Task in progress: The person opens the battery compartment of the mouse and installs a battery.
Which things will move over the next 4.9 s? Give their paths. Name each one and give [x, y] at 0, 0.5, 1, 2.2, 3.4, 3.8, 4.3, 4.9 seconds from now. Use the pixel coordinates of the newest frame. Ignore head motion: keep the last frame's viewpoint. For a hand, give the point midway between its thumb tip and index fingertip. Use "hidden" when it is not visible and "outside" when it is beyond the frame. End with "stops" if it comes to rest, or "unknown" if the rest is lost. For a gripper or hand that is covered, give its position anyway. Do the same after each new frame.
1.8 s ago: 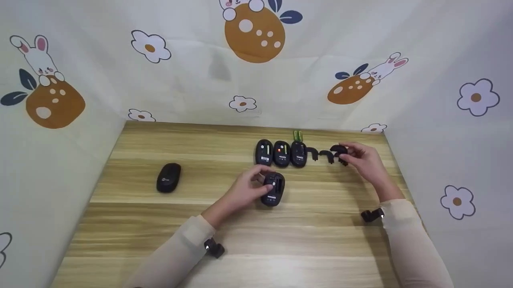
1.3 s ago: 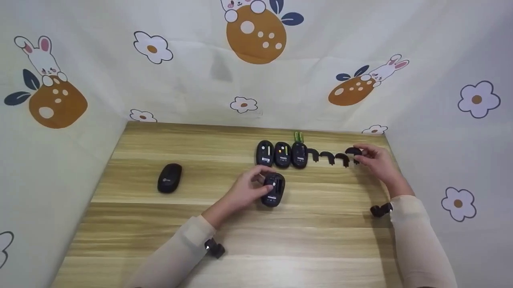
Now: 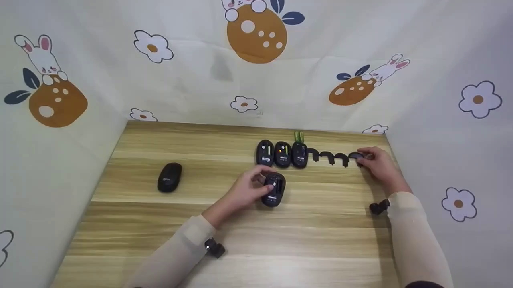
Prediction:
green battery: [302, 136] [302, 136] [302, 136] [302, 136] [311, 134] [316, 130] [310, 140] [294, 157]
right hand: [355, 157] [355, 156] [334, 145] [297, 135] [303, 138] [309, 132] [306, 138] [292, 154]

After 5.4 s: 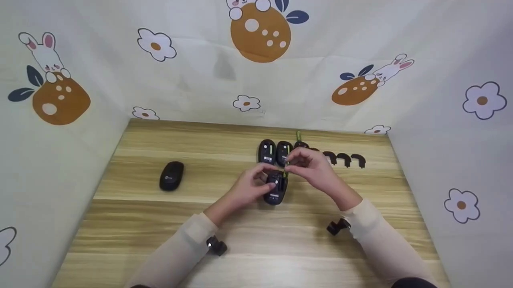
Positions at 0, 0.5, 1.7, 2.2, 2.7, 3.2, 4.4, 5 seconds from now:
black wireless mouse with red sensor light: [275, 188] [275, 187] [276, 183] [276, 183] [277, 183] [275, 181] [261, 169] [251, 158]
green battery: [285, 170] [282, 179] [282, 181] [281, 182] [281, 182] [280, 176] [265, 163] [256, 153]
left hand: [273, 180] [273, 180] [274, 178] [273, 178] [274, 178] [271, 173] [256, 171] [245, 161]
right hand: [283, 167] [278, 178] [277, 175] [277, 175] [276, 175] [273, 177] [260, 171] [252, 161]

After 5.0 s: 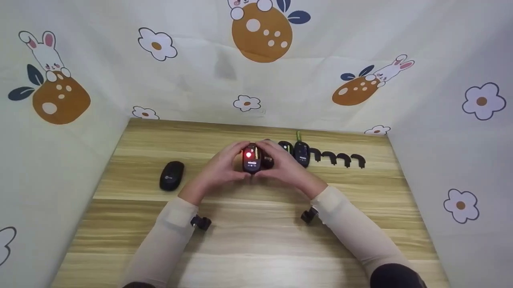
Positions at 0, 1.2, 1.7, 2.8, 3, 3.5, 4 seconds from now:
left hand: [246, 161] [243, 156] [245, 158] [227, 156] [215, 159] [188, 160] [171, 164]
right hand: [252, 161] [246, 155] [246, 158] [236, 161] [227, 167] [207, 175] [187, 175]

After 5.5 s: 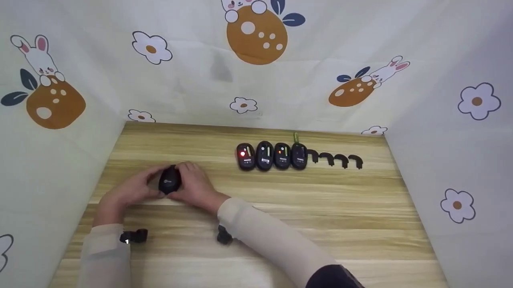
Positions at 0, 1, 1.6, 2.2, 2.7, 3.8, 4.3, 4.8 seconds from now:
black wireless mouse with white logo: [169, 180] [195, 177] [214, 177] [232, 180] [247, 182] [268, 181] [270, 177] [272, 175]
left hand: [165, 183] [189, 179] [208, 179] [225, 182] [240, 183] [261, 183] [263, 182] [267, 179]
right hand: [169, 184] [195, 180] [214, 180] [232, 184] [247, 185] [267, 186] [270, 183] [272, 179]

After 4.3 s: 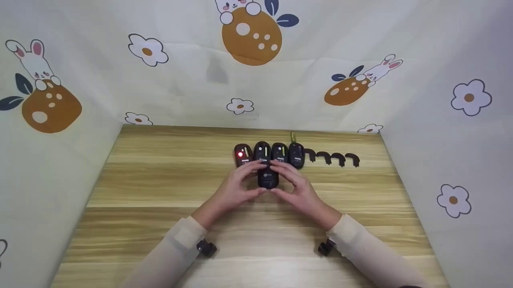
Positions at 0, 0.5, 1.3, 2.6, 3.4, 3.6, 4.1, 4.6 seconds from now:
black wireless mouse with white logo: [268, 176] [270, 174] [271, 173] [271, 179] [270, 185] stops

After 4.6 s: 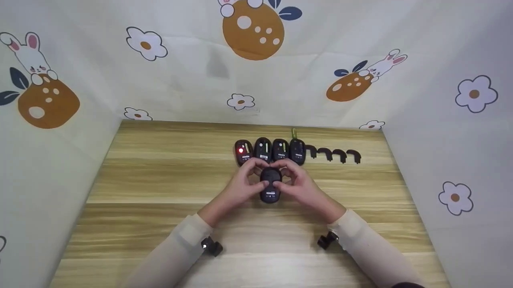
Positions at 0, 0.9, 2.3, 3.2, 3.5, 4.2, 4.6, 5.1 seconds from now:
black mouse battery cover: [272, 174] [278, 165] [313, 152] [341, 148] [352, 146] [369, 149] stops
right hand: [269, 178] [276, 169] [311, 156] [342, 151] [352, 149] [368, 152] stops

